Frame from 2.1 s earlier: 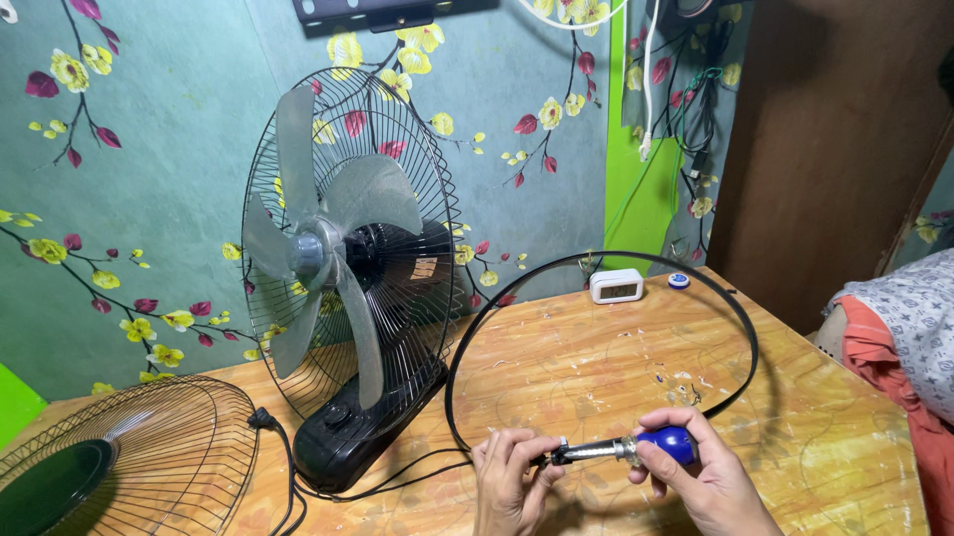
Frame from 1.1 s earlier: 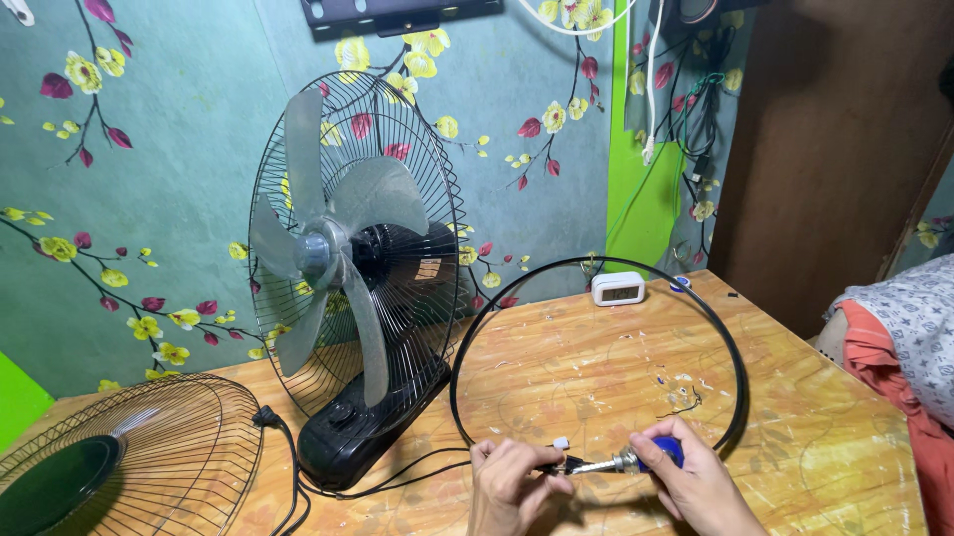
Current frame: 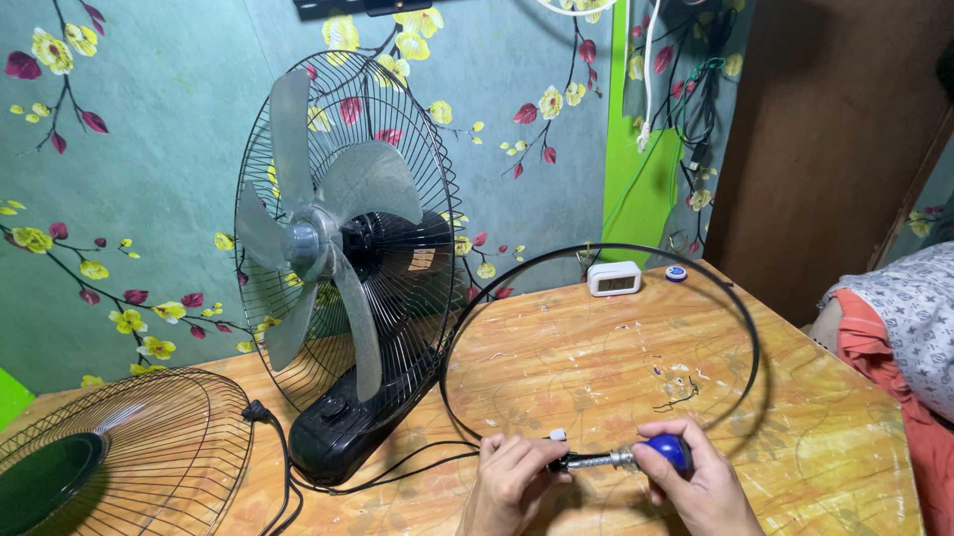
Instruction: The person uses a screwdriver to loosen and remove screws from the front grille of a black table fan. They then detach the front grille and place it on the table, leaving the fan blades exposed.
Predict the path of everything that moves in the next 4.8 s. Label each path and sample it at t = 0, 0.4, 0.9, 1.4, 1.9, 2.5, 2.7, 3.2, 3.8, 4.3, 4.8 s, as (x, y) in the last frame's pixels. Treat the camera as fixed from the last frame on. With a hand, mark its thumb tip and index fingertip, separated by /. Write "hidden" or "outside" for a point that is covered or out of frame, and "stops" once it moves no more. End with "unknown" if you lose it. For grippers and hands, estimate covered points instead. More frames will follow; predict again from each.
stubby blue-handled screwdriver: (632, 457) (630, 453) (618, 455) (619, 462) (617, 466) (619, 465) (619, 462) (621, 467) (627, 470) (625, 459) (607, 443)
left hand: (570, 477)/(560, 446) (565, 470)/(549, 448) (565, 470)/(551, 446) (568, 483)/(555, 460) (570, 484)/(554, 459) (571, 483)/(556, 457) (567, 478)/(555, 455) (569, 482)/(551, 457) (582, 492)/(572, 462) (575, 488)/(563, 463) (562, 472)/(552, 449)
right hand: (639, 452)/(644, 437) (640, 450)/(642, 437) (627, 473)/(630, 441) (626, 456)/(632, 424) (628, 475)/(618, 420) (629, 459)/(614, 426) (629, 465)/(614, 414) (620, 492)/(605, 444) (633, 497)/(611, 454) (632, 476)/(620, 406) (609, 469)/(606, 419)

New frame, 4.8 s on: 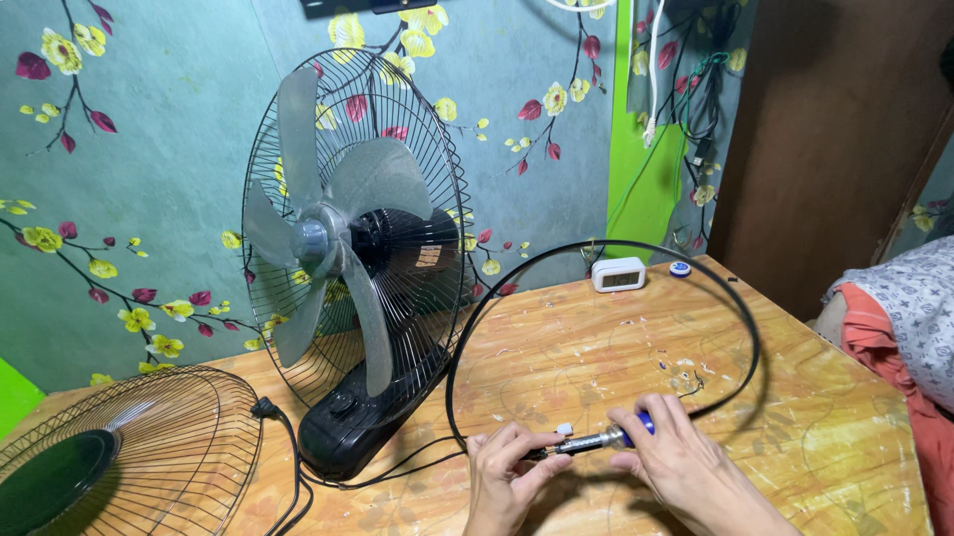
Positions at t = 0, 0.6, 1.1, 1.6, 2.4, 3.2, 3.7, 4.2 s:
stubby blue-handled screwdriver: (613, 436) (615, 444) (613, 440) (611, 437) (607, 433) (604, 431) (619, 412) (607, 369)
right hand: (615, 462)/(612, 413) (625, 429)/(608, 398) (620, 445)/(599, 398) (625, 456)/(596, 403) (612, 434)/(588, 395) (613, 449)/(591, 399) (628, 417)/(606, 393) (607, 383)/(605, 345)

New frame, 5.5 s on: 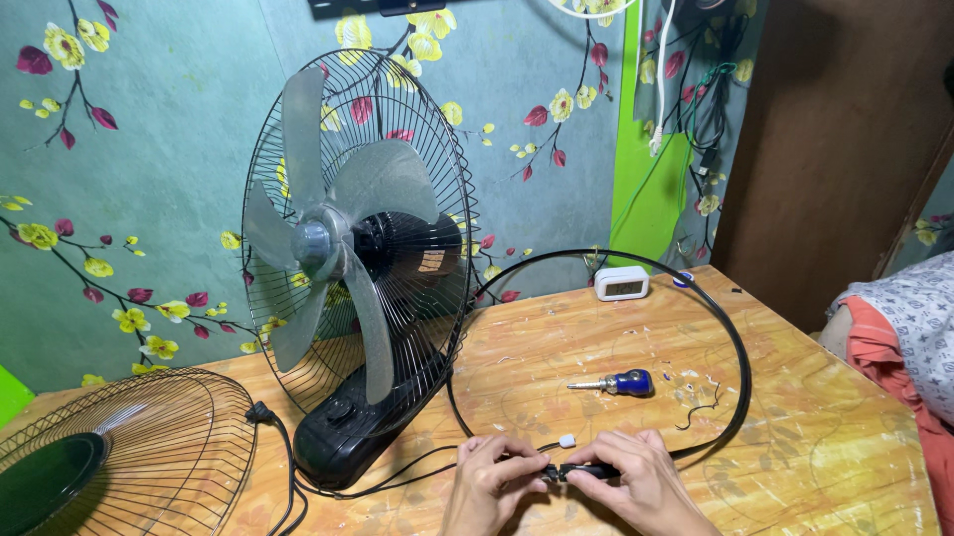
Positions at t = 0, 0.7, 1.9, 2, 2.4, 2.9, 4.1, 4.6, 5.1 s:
stubby blue-handled screwdriver: (613, 384) (613, 384) (613, 384) (613, 384) (613, 384) (613, 384) (639, 386) (634, 462) (645, 455)
left hand: (546, 485)/(542, 458) (552, 468)/(535, 427) (562, 463)/(552, 451) (559, 461)/(549, 448) (576, 483)/(562, 443) (588, 501)/(577, 472) (565, 488)/(557, 460) (594, 502)/(584, 482) (565, 474)/(561, 458)
right hand: (573, 480)/(576, 459) (565, 467)/(558, 450) (587, 472)/(579, 444) (592, 463)/(590, 439) (597, 489)/(590, 458) (612, 489)/(606, 473) (650, 399)/(647, 383) (628, 491)/(635, 475) (658, 459)/(641, 442)

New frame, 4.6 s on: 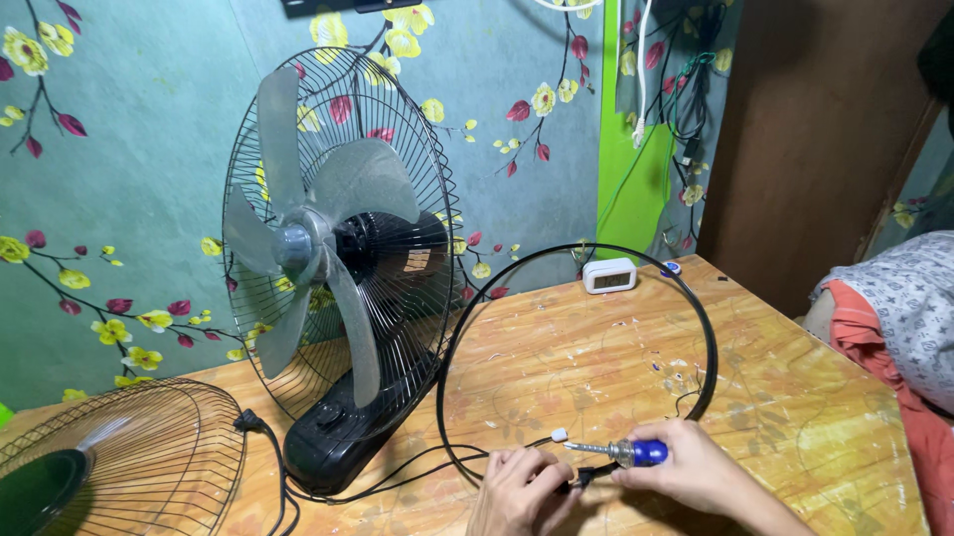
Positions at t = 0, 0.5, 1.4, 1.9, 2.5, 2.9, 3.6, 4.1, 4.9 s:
black plastic fan grille ring: (577, 363) (587, 349) (590, 349) (590, 348) (586, 351) (584, 349) (587, 339) stops
stubby blue-handled screwdriver: (620, 451) (629, 444) (617, 458) (617, 453) (619, 453) (620, 453) (605, 428) (597, 420) (593, 422)
left hand: (581, 493)/(571, 474) (552, 467)/(547, 451) (556, 475)/(549, 460) (560, 477)/(552, 458) (564, 478)/(551, 462) (563, 475)/(551, 460) (551, 444)/(540, 431) (545, 442)/(536, 427) (542, 442)/(533, 427)
right hand: (615, 480)/(622, 465) (643, 447)/(627, 431) (634, 477)/(616, 457) (632, 455)/(613, 407) (636, 440)/(622, 394) (635, 467)/(621, 395) (608, 450)/(612, 404) (606, 442)/(602, 404) (613, 430)/(587, 406)

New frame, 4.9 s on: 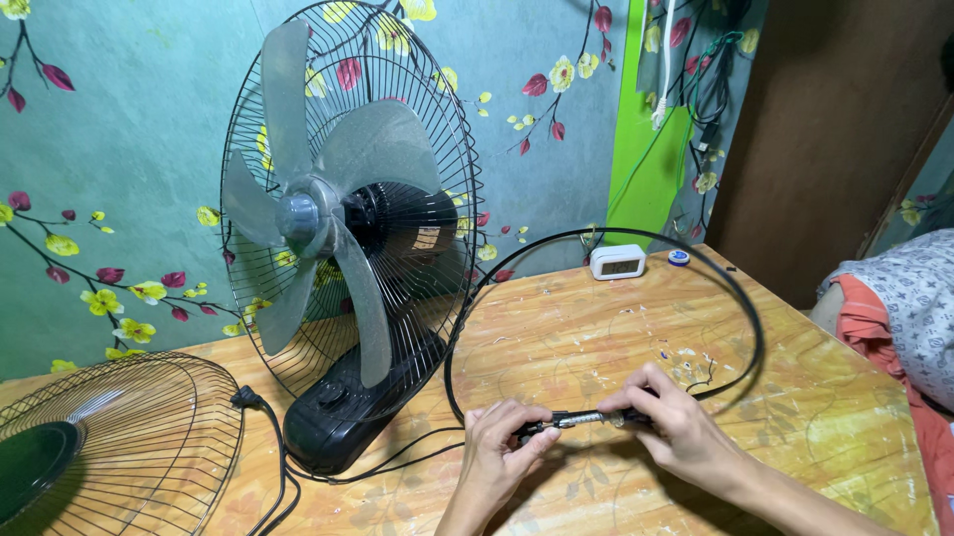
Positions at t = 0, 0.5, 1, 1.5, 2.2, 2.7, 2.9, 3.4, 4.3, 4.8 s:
stubby blue-handled screwdriver: (611, 417) (608, 412) (604, 414) (606, 416) (610, 422) (626, 482) (632, 483) (606, 423) (594, 420) (592, 424)
right hand: (629, 426)/(603, 400) (614, 427)/(600, 397) (617, 428)/(603, 397) (615, 428)/(601, 383) (614, 427)/(607, 399) (611, 502)/(621, 439) (626, 503)/(639, 462) (609, 442)/(615, 410) (598, 439)/(594, 404) (601, 440)/(592, 409)

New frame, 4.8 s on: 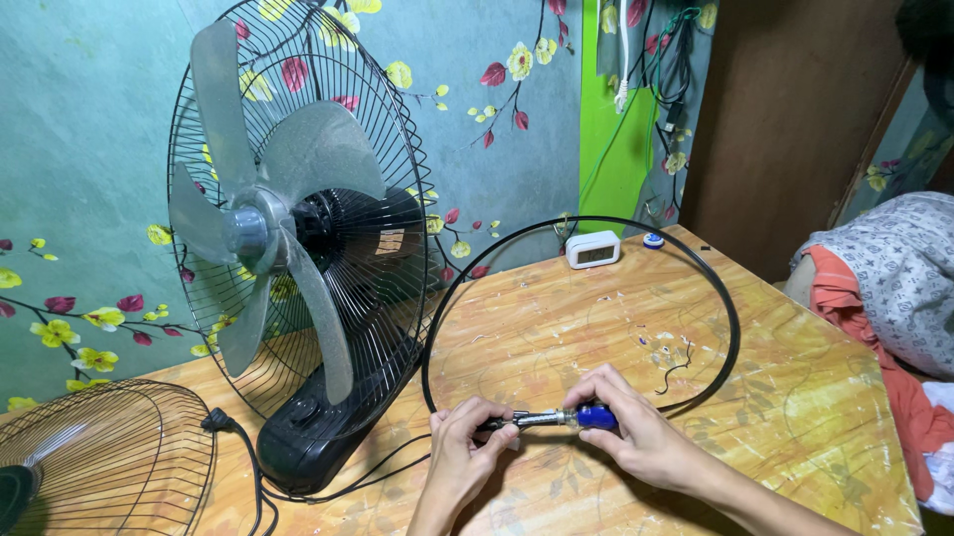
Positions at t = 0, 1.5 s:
right hand: (580, 434)/(569, 403) (574, 410)/(572, 379)

